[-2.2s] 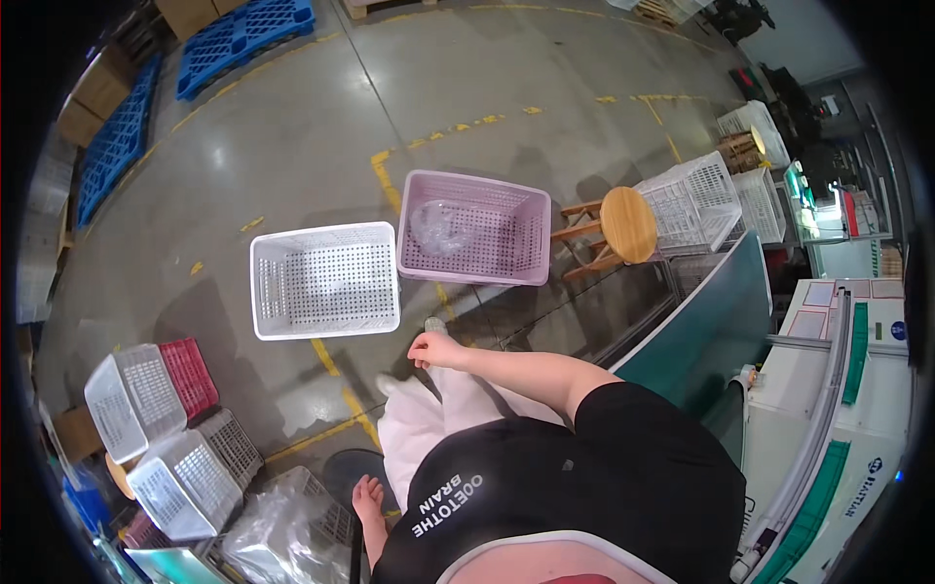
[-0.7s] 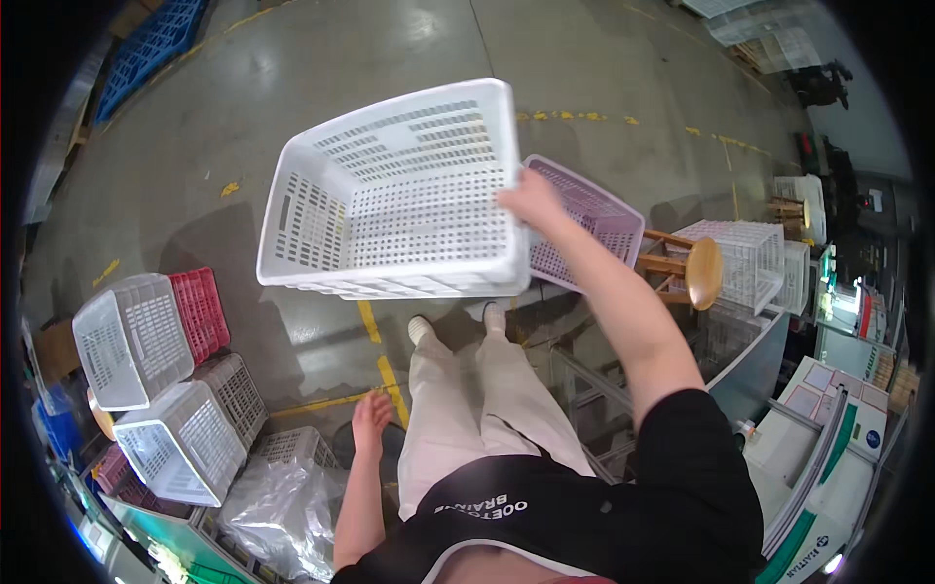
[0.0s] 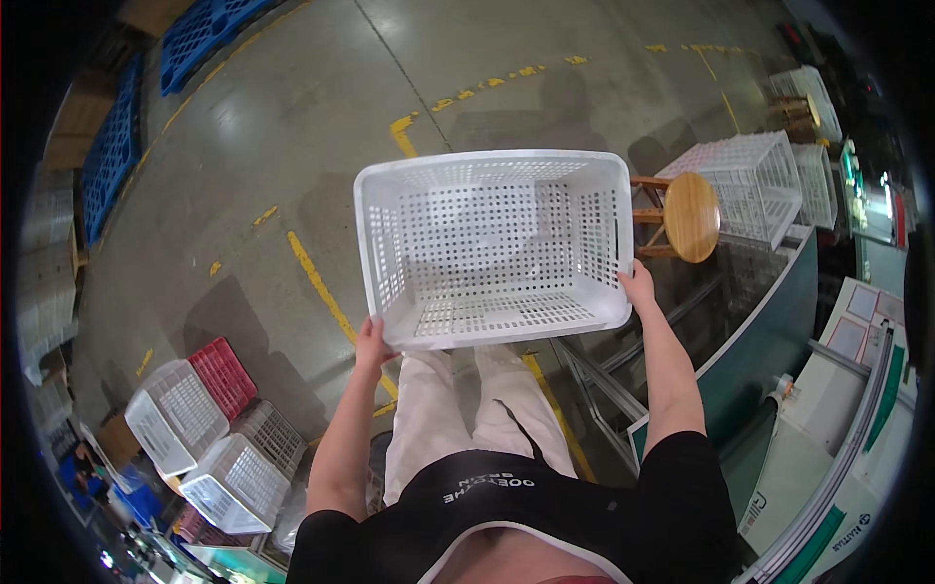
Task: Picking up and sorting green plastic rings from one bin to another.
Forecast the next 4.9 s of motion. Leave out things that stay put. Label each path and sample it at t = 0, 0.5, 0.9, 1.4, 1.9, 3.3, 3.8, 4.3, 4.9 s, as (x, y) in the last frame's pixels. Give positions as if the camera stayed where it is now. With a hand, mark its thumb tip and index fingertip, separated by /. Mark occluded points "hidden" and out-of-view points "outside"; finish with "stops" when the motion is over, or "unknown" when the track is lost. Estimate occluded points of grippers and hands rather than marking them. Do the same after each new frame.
white perforated plastic baskets: (494, 245) (536, 246) (519, 215) (530, 213) (527, 183) (623, 86) (673, 47) (707, 38) (723, 33)
purple perforated plastic basket: hidden hidden hidden hidden hidden hidden hidden (626, 89) (692, 81)
left hand: (375, 319)/(370, 314) (429, 315)/(424, 307) (418, 280)/(411, 268) (423, 292)/(416, 282) (483, 310)/(473, 309) (515, 103)/(510, 113) (593, 28)/(589, 36) (656, 3)/(650, 13) (761, 114)/(750, 114)
right hand: (620, 275)/(625, 263) (647, 277)/(652, 269) (641, 274)/(654, 266) (584, 296)/(586, 295) (611, 225)/(619, 214) (601, 155)/(601, 159) (656, 77)/(652, 80) (704, 76)/(699, 79) (735, 190)/(726, 202)

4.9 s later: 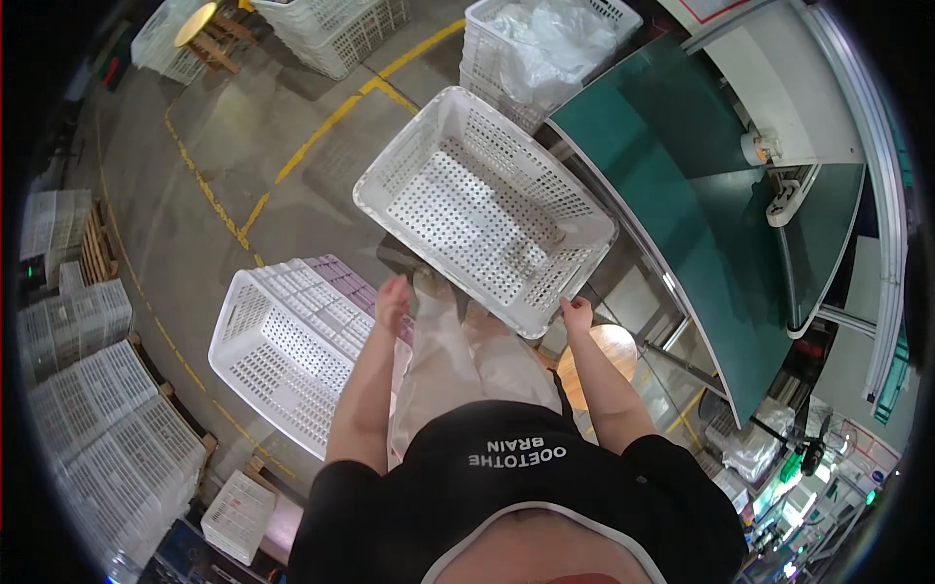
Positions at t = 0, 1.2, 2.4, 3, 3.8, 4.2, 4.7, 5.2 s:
stack of white and pink baskets: (485, 209) (497, 243) (483, 224) stops
left hand: (400, 280)/(400, 281) (409, 250)/(397, 246) (410, 139)/(416, 138) (436, 141)/(444, 134) (448, 225)/(453, 219) (451, 230)/(455, 216) (434, 153)/(465, 162) (395, 201)/(447, 199)
right hand: (558, 297)/(572, 298) (579, 325)/(582, 324) (588, 99)/(601, 88) (586, 102)/(600, 88) (578, 99)/(593, 85) unknown

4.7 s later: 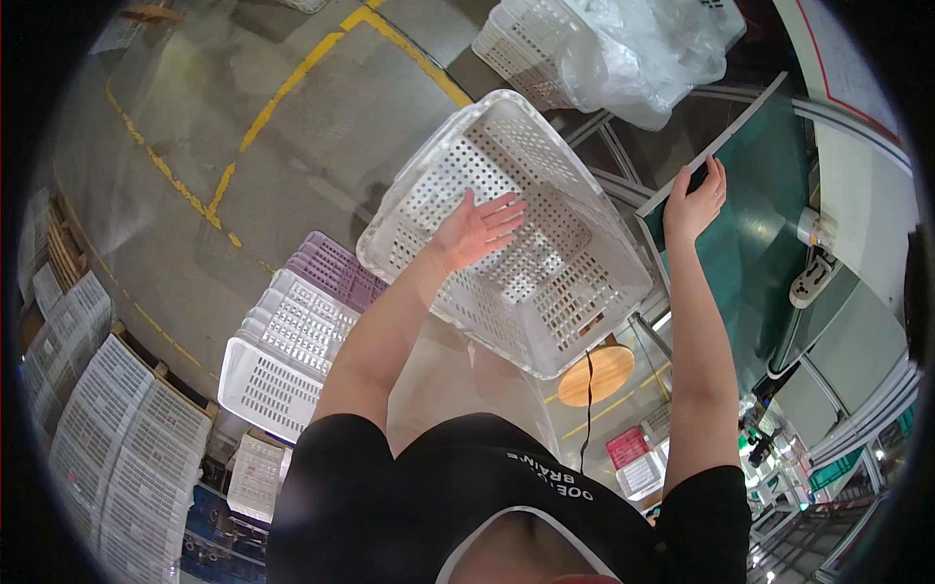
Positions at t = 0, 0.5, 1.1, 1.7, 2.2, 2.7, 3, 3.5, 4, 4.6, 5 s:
left hand: (472, 192)/(510, 200) (437, 317)/(498, 301) (532, 475)/(532, 447) (487, 454)/(487, 448) (422, 446)/(424, 434) (462, 471)/(459, 465) (501, 480)/(497, 475) (547, 523)/(546, 518) (574, 503)/(573, 499) (609, 517)/(608, 514) (610, 516)/(609, 514)
right hand: (683, 163)/(709, 153) (455, 374)/(444, 353) (541, 414)/(541, 404) (463, 481)/(462, 476) (413, 503)/(414, 496) (438, 514)/(437, 508) (449, 525)/(446, 522) (467, 533)/(464, 531) (542, 544)/(541, 542) (542, 536)/(540, 534) (564, 537)/(562, 536)

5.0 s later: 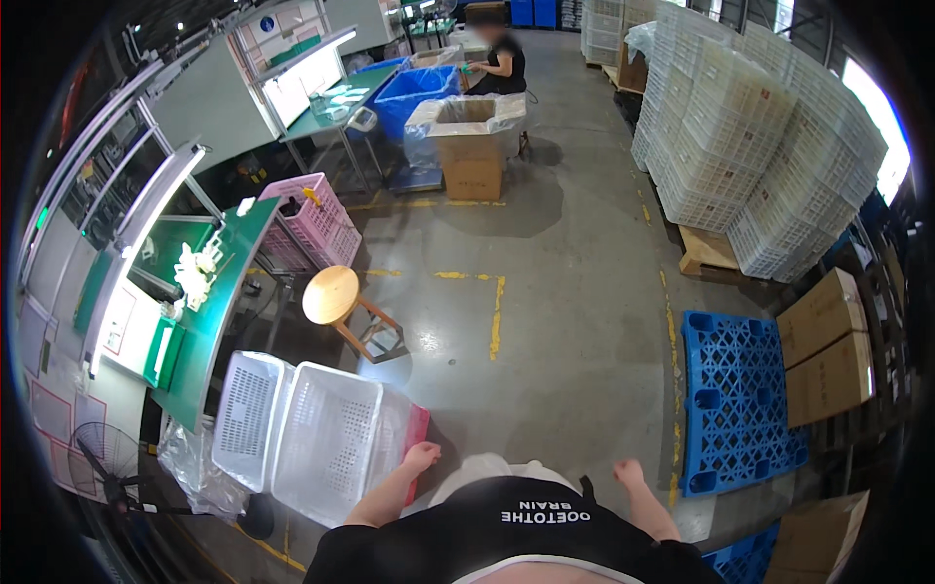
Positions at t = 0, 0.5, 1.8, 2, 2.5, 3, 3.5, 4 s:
left hand: (439, 448)/(440, 450) (426, 329)/(424, 337) (516, 161)/(513, 169) (527, 160)/(524, 167) (544, 124)/(543, 130) (538, 120)/(539, 126) (542, 112)/(542, 116) (530, 81)/(532, 83)
right hand: (613, 469)/(614, 476) (604, 314)/(605, 318) (598, 128)/(599, 131) (606, 124)/(607, 128) (608, 107)/(609, 110) (579, 87)/(580, 90) (584, 84)/(585, 86) (535, 56)/(536, 58)

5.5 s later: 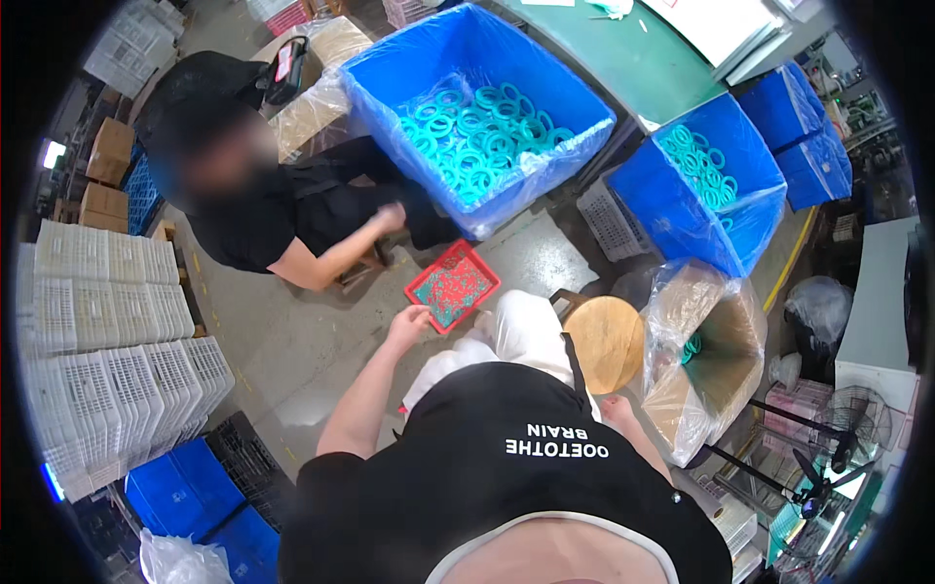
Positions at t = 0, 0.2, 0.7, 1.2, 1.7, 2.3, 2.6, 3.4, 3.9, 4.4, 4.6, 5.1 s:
round wooden stool: (602, 343) (602, 343) (582, 334) (563, 324) (544, 316) (521, 288) (515, 287) hidden hidden hidden hidden hidden
left hand: (424, 318)/(425, 316) (417, 342)/(420, 345) (453, 346)/(453, 349) (560, 314)/(552, 309) (578, 329)/(573, 334) (550, 288)/(554, 295) (504, 272)/(500, 272) (587, 183)/(593, 179) (645, 129)/(640, 101) (650, 127)/(658, 104) (651, 125)/(659, 102) unknown
right hand: (600, 403)/(600, 406) (609, 343)/(609, 342) (655, 215)/(661, 201) (676, 210)/(680, 203) (687, 200)/(685, 195) (661, 214)/(660, 204) (650, 202)/(651, 196) (655, 200)/(659, 193) (664, 224)/(668, 220) (644, 222)/(645, 221) (629, 196)/(637, 188) (620, 182)/(627, 183)

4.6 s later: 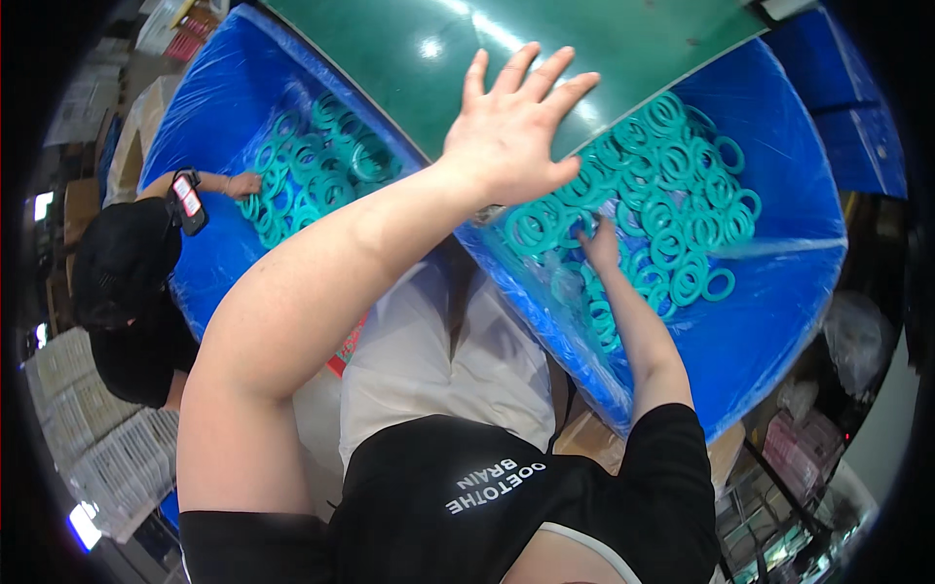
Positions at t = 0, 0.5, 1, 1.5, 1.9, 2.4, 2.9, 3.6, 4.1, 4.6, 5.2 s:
bunch of green plastic rings: hidden hidden hidden hidden hidden hidden hidden (600, 201) (687, 265) (498, 406) (523, 433)
right hand: (579, 233)/(599, 215) (576, 190)/(594, 188) (612, 197)/(607, 187) (594, 233)/(599, 221) (591, 231)/(600, 220) (558, 212)/(566, 202) (555, 210)/(568, 196) (597, 215)/(617, 192) (674, 287)/(692, 250) (512, 411)/(550, 362) (534, 432)/(575, 400)

